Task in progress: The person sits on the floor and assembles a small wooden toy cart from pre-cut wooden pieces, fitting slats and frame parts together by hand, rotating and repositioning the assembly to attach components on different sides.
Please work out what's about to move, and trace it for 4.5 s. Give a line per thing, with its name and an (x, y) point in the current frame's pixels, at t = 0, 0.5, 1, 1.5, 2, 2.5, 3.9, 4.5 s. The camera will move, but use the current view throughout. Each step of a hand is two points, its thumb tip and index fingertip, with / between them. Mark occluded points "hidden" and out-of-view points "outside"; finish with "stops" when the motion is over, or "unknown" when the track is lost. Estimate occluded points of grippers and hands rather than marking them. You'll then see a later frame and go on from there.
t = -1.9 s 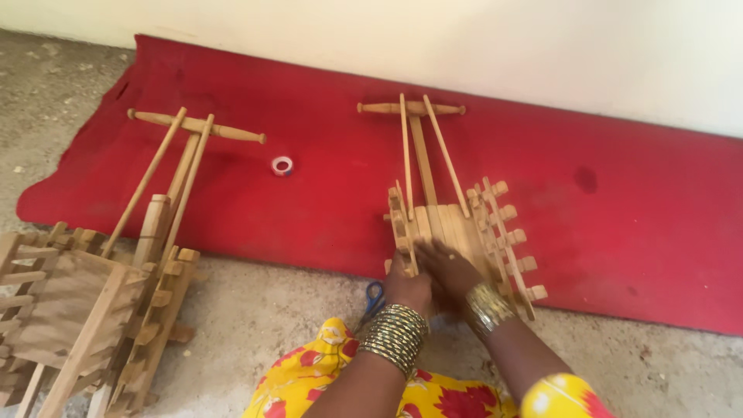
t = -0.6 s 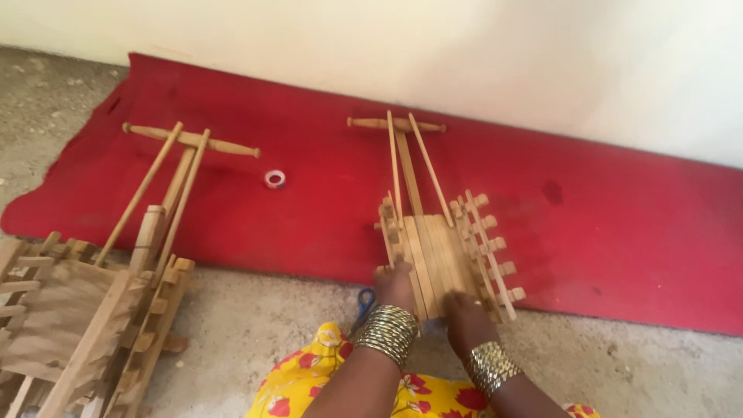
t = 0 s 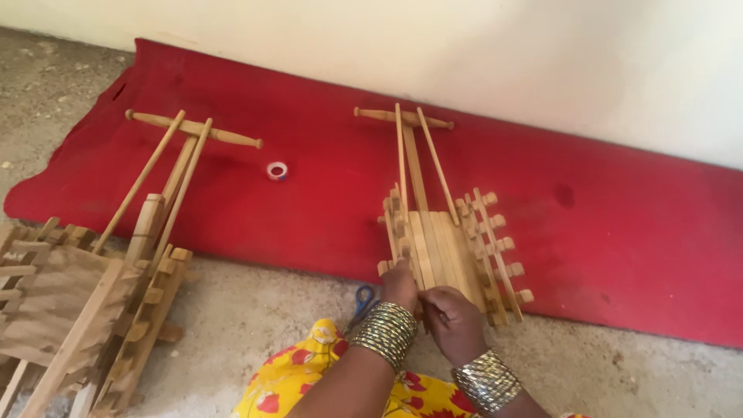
small wooden toy cart: (437, 236) (424, 239) (419, 237) (415, 238) (417, 238) (421, 237) (483, 208) (481, 208)
left hand: (401, 251)/(419, 274) (377, 255)/(402, 262) (367, 258)/(389, 272) (365, 261)/(378, 276) (369, 263)/(381, 275) (377, 262)/(397, 270) (486, 296)/(467, 245) (483, 293)/(465, 242)
right hand: (427, 303)/(420, 297) (415, 308)/(409, 303) (401, 301)/(396, 294) (396, 286)/(392, 279) (402, 282)/(396, 277) (400, 271)/(395, 265) (531, 277)/(524, 266) (524, 278)/(513, 270)

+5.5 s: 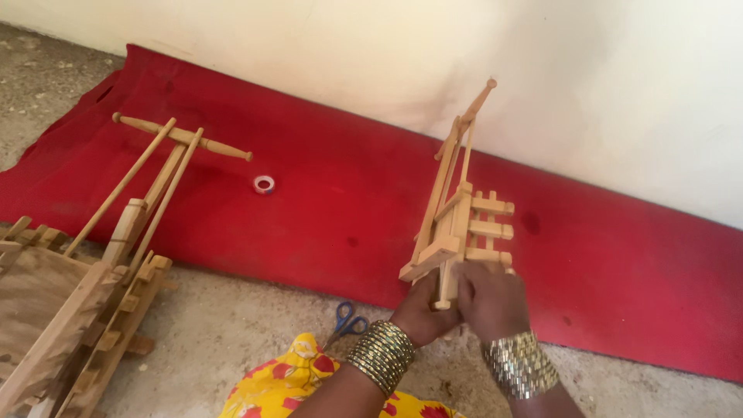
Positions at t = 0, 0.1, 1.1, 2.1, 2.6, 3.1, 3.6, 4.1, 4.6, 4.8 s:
small piece of sandpaper: hidden hidden hidden (463, 278) hidden hidden hidden hidden (488, 217) hidden
right hand: (461, 277)/(461, 274) (464, 255)/(463, 259) (473, 181)/(470, 182) (470, 285)/(470, 285) (467, 203)/(468, 222) (500, 208)/(499, 214) (520, 218)/(517, 220) (484, 205)/(485, 212) (495, 216)/(494, 220) (509, 222)/(508, 227)

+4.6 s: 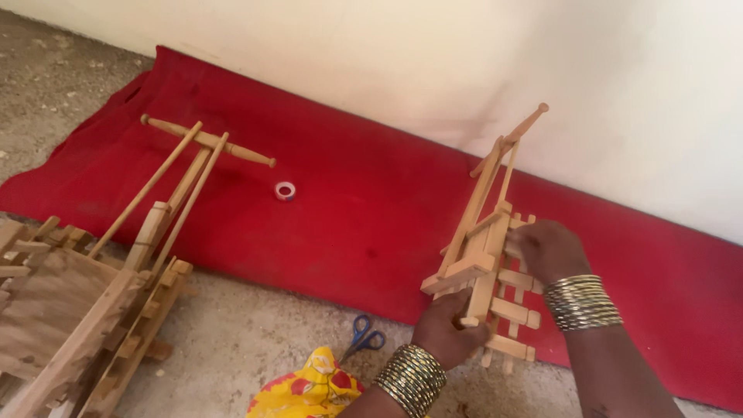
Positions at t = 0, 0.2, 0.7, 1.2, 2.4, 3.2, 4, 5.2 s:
small piece of sandpaper: (511, 233) hidden hidden hidden (531, 276) hidden (505, 305) (512, 339)
left hand: (486, 327)/(473, 293) (483, 324)/(474, 292) (490, 331)/(476, 293) (490, 326)/(476, 291) (486, 324)/(471, 288) (477, 315)/(475, 287) (479, 320)/(467, 288) (485, 318)/(473, 291)
right hand: (519, 233)/(517, 237) (532, 241)/(531, 245) (542, 257)/(539, 261) (538, 256)/(532, 250) (540, 285)/(529, 283) (514, 279)/(504, 279) (520, 315)/(506, 313) (513, 343)/(507, 338)

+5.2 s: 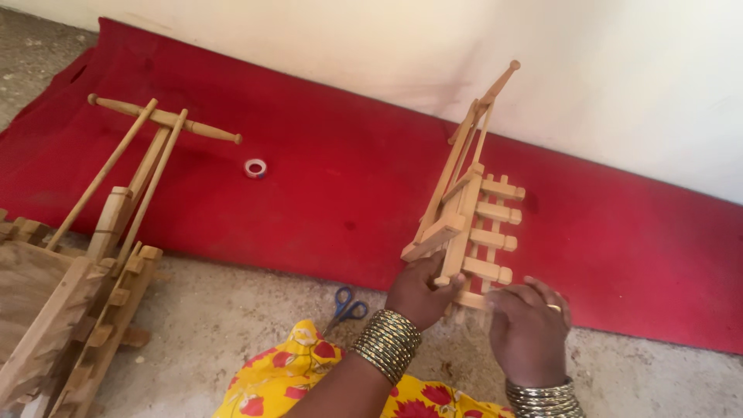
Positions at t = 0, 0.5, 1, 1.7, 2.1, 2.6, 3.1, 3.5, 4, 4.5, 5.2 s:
small wooden toy cart: (463, 210) (461, 209) (454, 205) (429, 201) (420, 200) (406, 199) (406, 203) (406, 204) (411, 211) (429, 218) (399, 206)
small piece of sandpaper: (490, 297) (483, 296) (476, 293) (471, 285) (435, 296) (391, 308) hidden hidden hidden hidden hidden
left hand: (464, 279)/(452, 255) (456, 280)/(446, 255) (445, 269)/(434, 247) (404, 247)/(405, 238) (388, 240)/(390, 233) (387, 246)/(385, 241) (377, 256)/(380, 244) (375, 257)/(379, 251) (381, 266)/(386, 248) (362, 251)/(378, 266) (346, 240)/(323, 216)
right hand: (492, 301)/(486, 297) (485, 300)/(480, 296) (480, 312)/(472, 309) (486, 286)/(477, 290) (430, 312)/(426, 315) (408, 316)/(407, 322) (399, 296)/(397, 281) (401, 285)/(403, 272) (418, 254)/(416, 243) (459, 254)/(457, 251) (432, 276)/(424, 276)

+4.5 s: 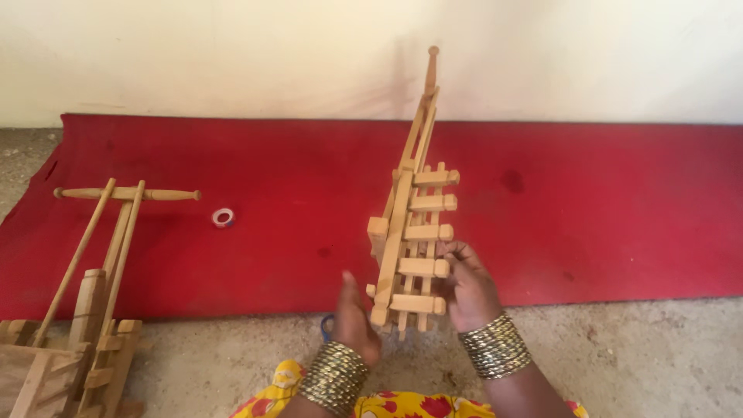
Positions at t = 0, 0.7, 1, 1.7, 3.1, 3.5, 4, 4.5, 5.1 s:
small wooden toy cart: (411, 224) (378, 218) (353, 221) (366, 223) (406, 209) (393, 212) (405, 227) stops
left hand: (350, 273)/(375, 282) (332, 265)/(306, 246) (341, 266)/(315, 240) (367, 275)/(329, 230) (433, 279)/(428, 239) (422, 280)/(410, 235) (407, 281)/(385, 266) (348, 260)/(370, 257) (351, 253)/(380, 244)
right hand: (447, 254)/(444, 252) (429, 282)/(422, 282) (457, 258)/(450, 250) (419, 286)/(410, 273) (439, 256)/(432, 244) (404, 222)/(398, 210) (420, 269)/(419, 262) (401, 257)/(396, 254) (407, 243)/(402, 240)

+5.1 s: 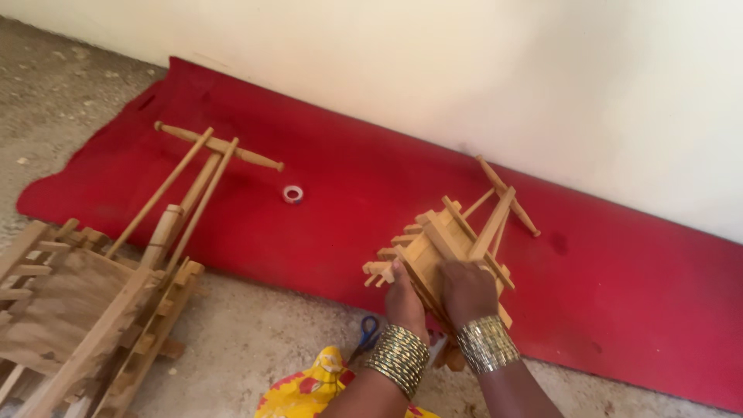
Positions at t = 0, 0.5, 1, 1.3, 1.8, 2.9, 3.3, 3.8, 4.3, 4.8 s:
right hand: (447, 270)/(441, 265) (435, 265)/(428, 264) (458, 308)/(450, 298) (458, 306)/(449, 296) (452, 281)/(452, 276) (489, 323)/(479, 308) (461, 320)/(453, 307) (466, 297)/(459, 288) (475, 299)/(470, 290) (498, 320)/(493, 311)

